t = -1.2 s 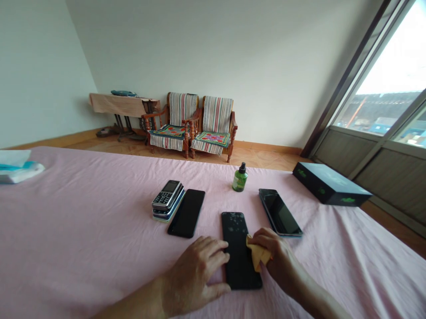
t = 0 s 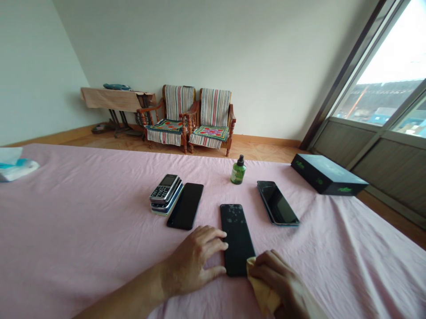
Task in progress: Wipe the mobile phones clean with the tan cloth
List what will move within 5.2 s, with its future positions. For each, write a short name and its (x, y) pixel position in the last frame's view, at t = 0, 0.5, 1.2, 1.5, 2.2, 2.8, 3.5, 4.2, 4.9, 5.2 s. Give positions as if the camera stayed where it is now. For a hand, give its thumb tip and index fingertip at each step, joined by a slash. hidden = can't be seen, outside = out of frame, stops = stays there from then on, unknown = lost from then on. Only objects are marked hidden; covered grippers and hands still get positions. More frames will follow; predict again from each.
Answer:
tan cloth: (262, 291) (260, 274) (237, 294) (246, 295) (232, 292) (234, 277) (227, 233) (224, 211) (224, 210) (234, 210)
left hand: (224, 272)/(230, 250) (225, 269)/(231, 251) (227, 264)/(231, 252) (224, 262)/(231, 252) (221, 255)/(231, 246) (214, 244)/(226, 238) (228, 280)/(232, 279) (228, 281)/(232, 283) (228, 278)/(234, 262) (228, 279)/(234, 263)
right hand: (260, 279)/(247, 281) (261, 268)/(244, 261) (235, 282)/(225, 286) (240, 295)/(232, 286) (228, 285)/(220, 283) (237, 268)/(222, 273) (232, 227)/(218, 231) (230, 208)/(221, 211) (230, 208)/(219, 210) (241, 208)/(231, 212)

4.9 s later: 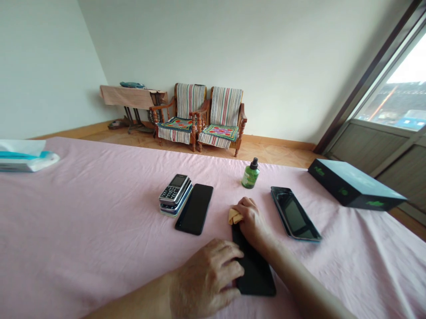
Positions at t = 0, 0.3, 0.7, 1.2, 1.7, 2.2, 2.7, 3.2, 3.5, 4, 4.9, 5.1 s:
tan cloth: (235, 216) (246, 217) (260, 213) (255, 228) (281, 313) (243, 220) (252, 281) (271, 271) (271, 260) (279, 260) (262, 266) (271, 245)
blue-backed smartphone: (251, 254) (251, 254) (251, 254) (251, 254) (251, 254) (251, 254) (251, 254) (251, 254) (251, 254) (248, 244) (232, 228) (237, 228)
left hand: (241, 296)/(247, 278) (241, 297)/(248, 279) (240, 294)/(247, 278) (239, 295)/(247, 278) (239, 295)/(246, 278) (239, 304)/(240, 272) (226, 261)/(232, 265) (231, 257)/(239, 258) (239, 291)/(250, 270) (241, 293)/(251, 257) (226, 253)/(229, 241) (219, 250)/(228, 240)
right hand: (242, 214)/(230, 215) (254, 216)/(242, 219) (264, 215)/(252, 207) (257, 226)/(244, 220) (268, 301)/(255, 299) (247, 218)/(232, 212) (239, 284)/(232, 273) (255, 263)/(252, 267) (261, 249)/(257, 254) (266, 244)/(260, 245) (271, 273)/(249, 257) (268, 238)/(259, 233)

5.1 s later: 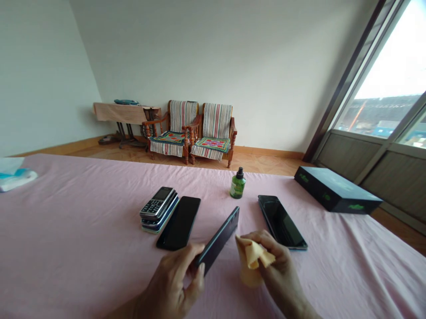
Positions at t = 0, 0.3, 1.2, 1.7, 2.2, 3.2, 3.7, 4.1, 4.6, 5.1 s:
tan cloth: (253, 257) (271, 234) (234, 266) (216, 302) (257, 233) (247, 240) (246, 245) (254, 246) stops
blue-backed smartphone: (218, 241) (225, 249) (224, 254) (228, 249) (224, 245) (218, 242) (216, 235) (222, 243) (227, 248) (229, 247)
left hand: (200, 267)/(208, 254) (203, 276)/(218, 266) (208, 275)/(216, 272) (209, 276)/(217, 278) (200, 267)/(209, 261) (201, 251)/(205, 249) (199, 238)/(197, 238) (205, 251)/(211, 229) (199, 284)/(221, 242) (198, 270)/(228, 255)
right hand: (249, 249)/(241, 244) (268, 229)/(261, 217) (236, 262)/(222, 245) (212, 306)/(199, 273) (261, 233)/(248, 218) (254, 238)/(246, 241) (251, 245)/(245, 249) (258, 241)/(249, 236) (257, 239)/(250, 228) (255, 239)/(248, 229)

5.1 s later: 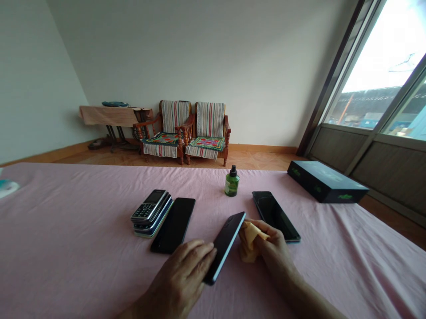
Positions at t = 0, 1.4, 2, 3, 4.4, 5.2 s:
tan cloth: (250, 240) (253, 231) (225, 268) (249, 229) (251, 227) (219, 277)
blue-backed smartphone: (224, 245) (225, 244) (232, 234) (221, 249) (222, 247) (229, 236)
left hand: (193, 272)/(222, 254) (197, 277)/(216, 260) (198, 271)/(209, 265) (195, 271)/(206, 269) (196, 274)/(202, 286) (199, 272)/(202, 283)
right hand: (249, 236)/(242, 226) (254, 227)/(243, 212) (224, 258)/(209, 244) (247, 227)/(238, 214) (248, 219)/(242, 213) (221, 271)/(207, 249)

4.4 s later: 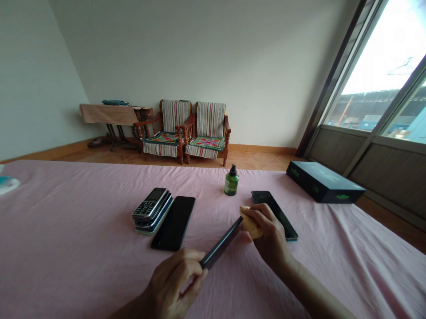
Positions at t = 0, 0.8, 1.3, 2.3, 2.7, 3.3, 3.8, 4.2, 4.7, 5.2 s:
tan cloth: (250, 225) (218, 272) (218, 271) (236, 270) (233, 268) (228, 266) (216, 265) (237, 242) (225, 270) (210, 279)
blue-backed smartphone: (221, 244) (228, 233) (228, 234) (221, 240) (220, 245) (218, 245) (213, 238) stops
left hand: (196, 269)/(201, 281) (199, 268)/(202, 278) (208, 269)/(211, 276) (194, 260)/(203, 253) (187, 257)/(200, 250) (190, 263)/(200, 254) (197, 266)/(208, 264) (193, 260)/(201, 255) (194, 260)/(202, 256) (197, 260)/(206, 259)
right hand: (247, 217)/(241, 211) (221, 267)/(207, 245) (218, 268)/(208, 247) (239, 265)/(231, 242) unknown

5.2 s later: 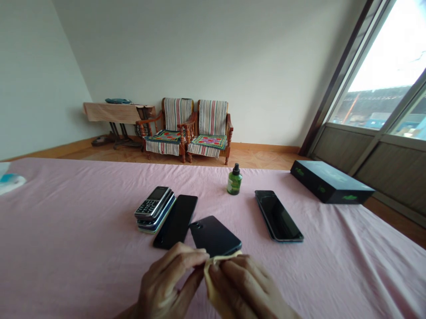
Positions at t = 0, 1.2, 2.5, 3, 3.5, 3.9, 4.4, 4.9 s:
tan cloth: (214, 282) (225, 257) (240, 268) (238, 248) (244, 245) (236, 257) (225, 228) (226, 234)
blue-backed smartphone: (215, 237) (212, 237) (227, 253) (230, 256) stops
left hand: (200, 262)/(209, 261) (200, 260)/(207, 257) (214, 289)/(219, 298) (217, 295)/(224, 293) stops
right hand: (219, 280)/(210, 271) (235, 271)/(223, 260) (237, 261)/(224, 254) (235, 245)/(225, 246) (243, 240)/(232, 237) (240, 259)/(223, 260) (233, 228)/(221, 230) (234, 233)/(221, 234)

